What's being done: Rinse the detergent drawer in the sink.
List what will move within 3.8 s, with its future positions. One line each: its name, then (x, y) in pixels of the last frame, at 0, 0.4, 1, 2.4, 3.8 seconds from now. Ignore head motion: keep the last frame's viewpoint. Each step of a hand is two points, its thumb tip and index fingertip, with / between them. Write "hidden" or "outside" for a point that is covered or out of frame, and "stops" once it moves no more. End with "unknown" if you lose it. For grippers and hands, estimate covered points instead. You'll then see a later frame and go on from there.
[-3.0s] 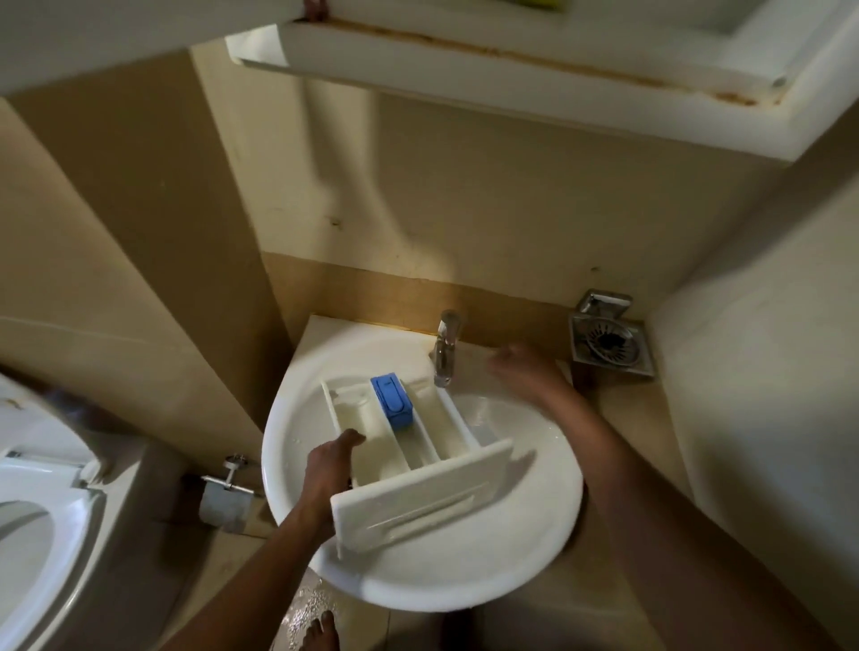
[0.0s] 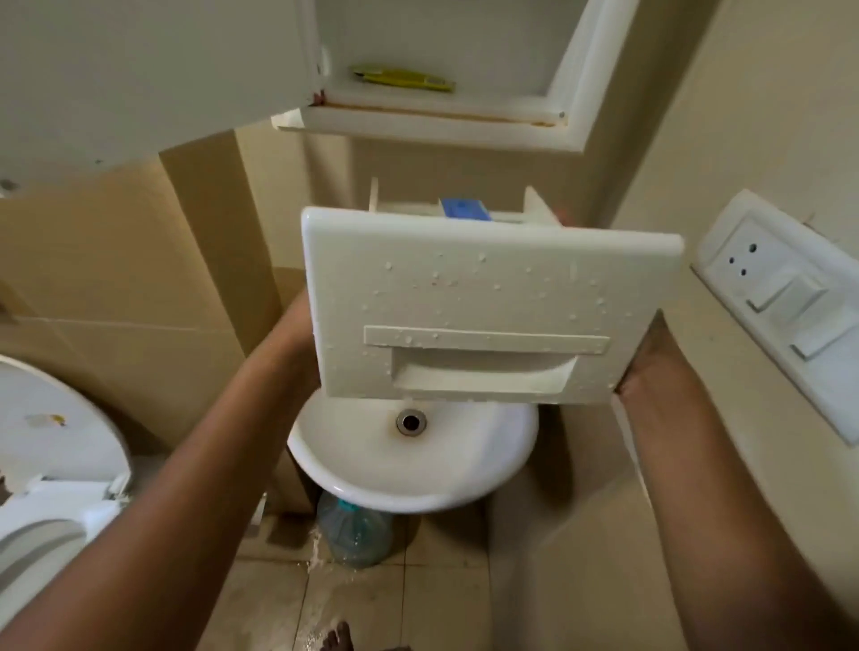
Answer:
white detergent drawer with blue insert: hidden hidden (436, 483) (461, 301) (474, 291)

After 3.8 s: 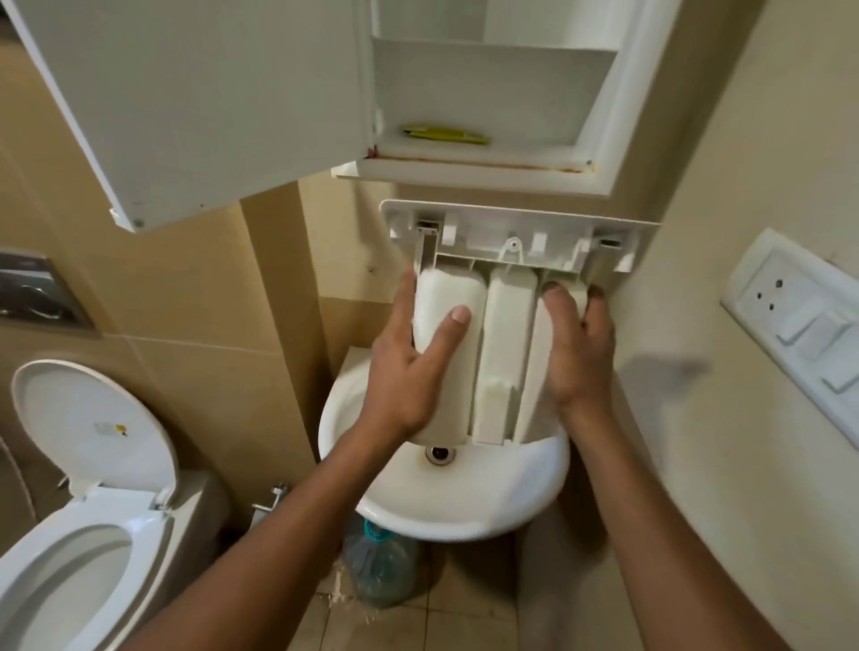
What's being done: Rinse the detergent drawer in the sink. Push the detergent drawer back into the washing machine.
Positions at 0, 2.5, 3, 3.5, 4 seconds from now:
white detergent drawer with blue insert: (503, 319) (289, 573) outside outside hidden
left hand: (457, 317)/(425, 268) (140, 573)/(197, 546) outside unknown
right hand: (552, 293)/(553, 282) (326, 490)/(329, 512) outside outside unknown

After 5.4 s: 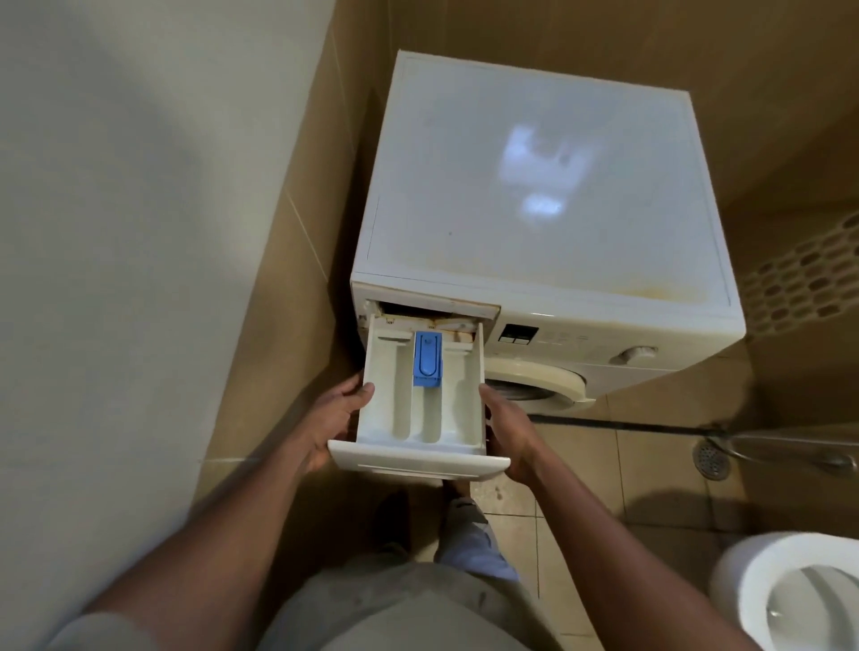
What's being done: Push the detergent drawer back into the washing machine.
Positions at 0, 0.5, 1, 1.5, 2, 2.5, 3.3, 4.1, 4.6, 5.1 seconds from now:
white detergent drawer with blue insert: (423, 400) (420, 385) (416, 386) (418, 369) (419, 368) (422, 364) (422, 323) (425, 306) (422, 342) (422, 361)
left hand: (373, 391)/(367, 377) (372, 372)/(364, 360) (368, 370)/(363, 360) (379, 343)/(373, 337) (337, 416)/(354, 414) (407, 385)/(406, 394) (416, 304)/(410, 317) (416, 283)/(416, 295) (409, 345)/(406, 352) (404, 390)/(400, 388)
right hand: (482, 388)/(464, 390) (482, 380)/(464, 380) (475, 372)/(463, 373) (479, 344)/(475, 346) (502, 435)/(498, 426) (435, 399)/(423, 407) (436, 315)/(427, 335) (440, 291)/(429, 308) (437, 353)/(430, 363) (435, 398)/(432, 401)

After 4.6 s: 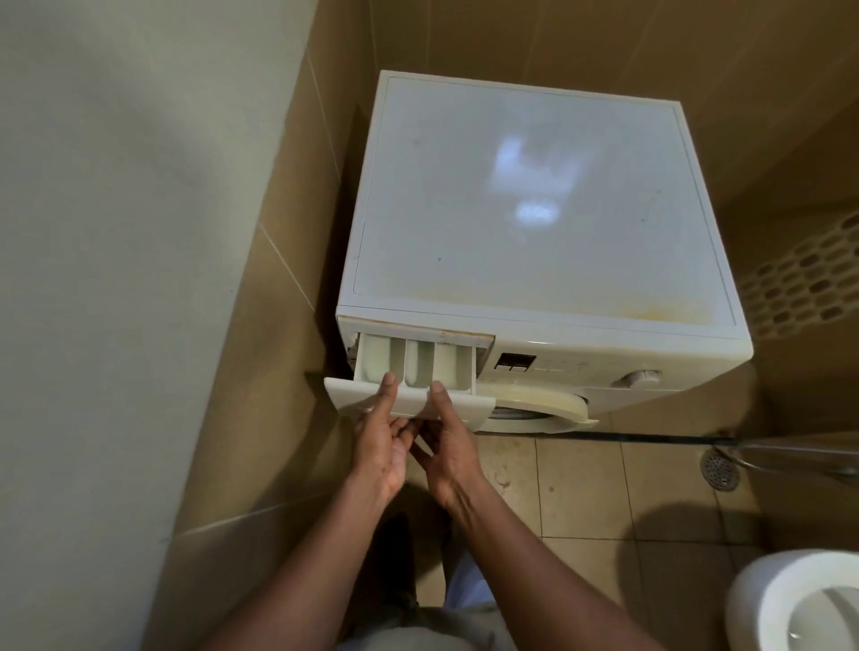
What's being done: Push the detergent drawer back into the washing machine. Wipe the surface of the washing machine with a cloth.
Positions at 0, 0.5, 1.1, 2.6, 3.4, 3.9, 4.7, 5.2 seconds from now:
white detergent drawer with blue insert: (413, 377) (414, 396) (415, 356) (414, 388) (416, 343) (415, 353) stops
left hand: (399, 383)/(397, 387) (396, 432)/(392, 426) (402, 335)/(400, 346) (394, 410)/(399, 410) (404, 318)/(407, 328) (505, 422)/(505, 392) unknown
right hand: (429, 391)/(422, 399) (428, 440)/(427, 440) (432, 341)/(421, 359) (430, 418)/(415, 426) (437, 321)/(419, 351) (529, 392)/(527, 420) unknown

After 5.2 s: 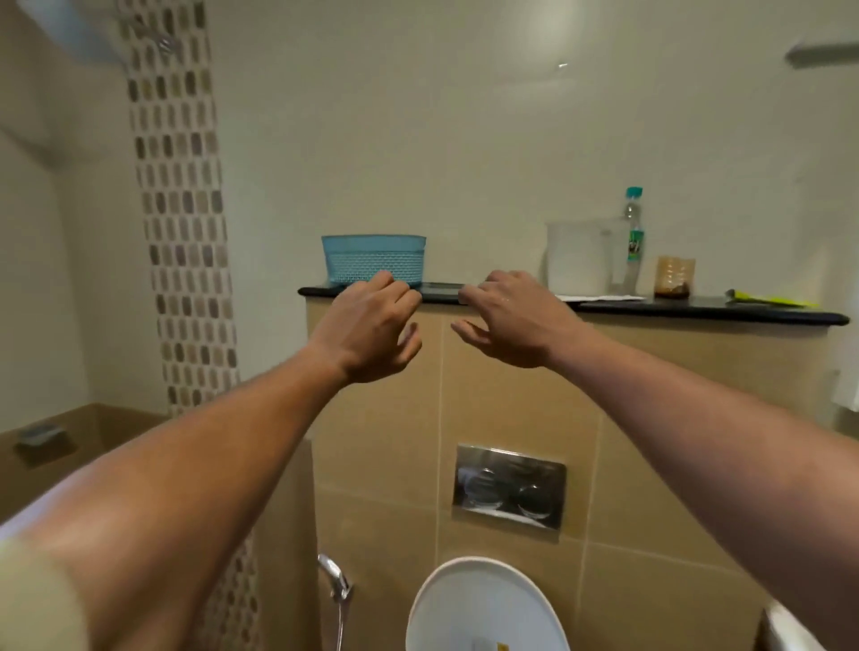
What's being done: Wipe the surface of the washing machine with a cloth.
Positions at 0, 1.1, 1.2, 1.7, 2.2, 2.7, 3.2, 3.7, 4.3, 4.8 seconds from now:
teal plastic basket: (374, 259) (361, 261) (353, 256) (202, 325) outside hidden hidden hidden hidden hidden
left hand: (416, 328)/(405, 314) (327, 225)/(315, 233) (318, 222)/(305, 229) (111, 265)/(78, 282) unknown
right hand: (451, 318)/(464, 302) (389, 231)/(410, 234) (384, 229)/(403, 230) (254, 277)/(275, 278) outside unknown

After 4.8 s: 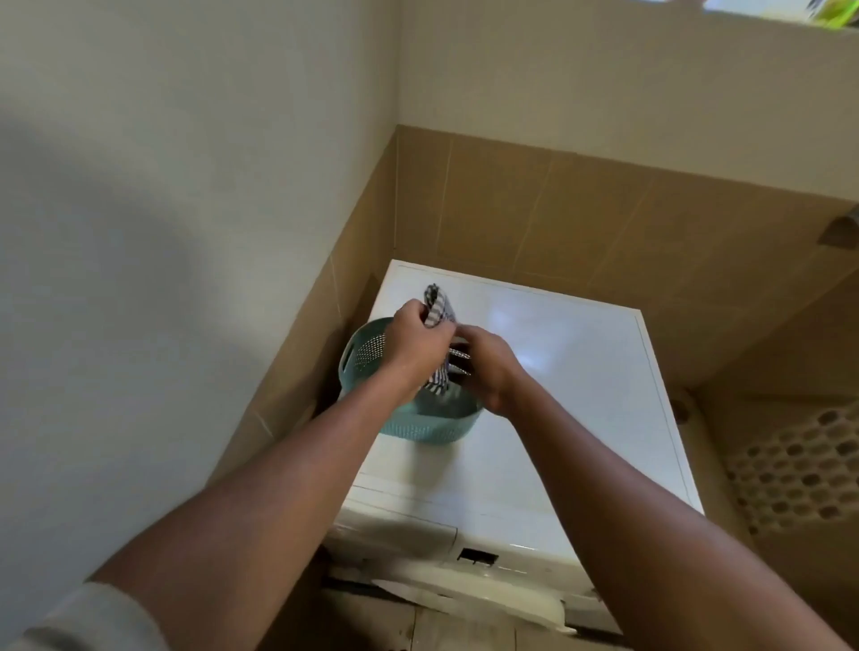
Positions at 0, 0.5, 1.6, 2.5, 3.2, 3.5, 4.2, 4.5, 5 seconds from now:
black and white checkered cloth: (443, 344) outside (362, 514) (435, 551) (359, 522) (419, 547) (390, 544) (367, 548) (397, 558)
left hand: (447, 325)/(442, 322) outside/(527, 635) (323, 586)/(314, 536) (335, 577)/(309, 525) (325, 582)/(308, 522) (327, 580)/(302, 526) (339, 597)/(321, 537) (318, 580)/(297, 528) (315, 588)/(307, 523)
right hand: (452, 329)/(436, 333) (511, 558)/(456, 578) (346, 543)/(320, 520) (426, 560)/(392, 547) (345, 549)/(318, 534) (417, 550)/(374, 543) (383, 566)/(354, 547) (362, 564)/(341, 533) (399, 566)/(376, 540)

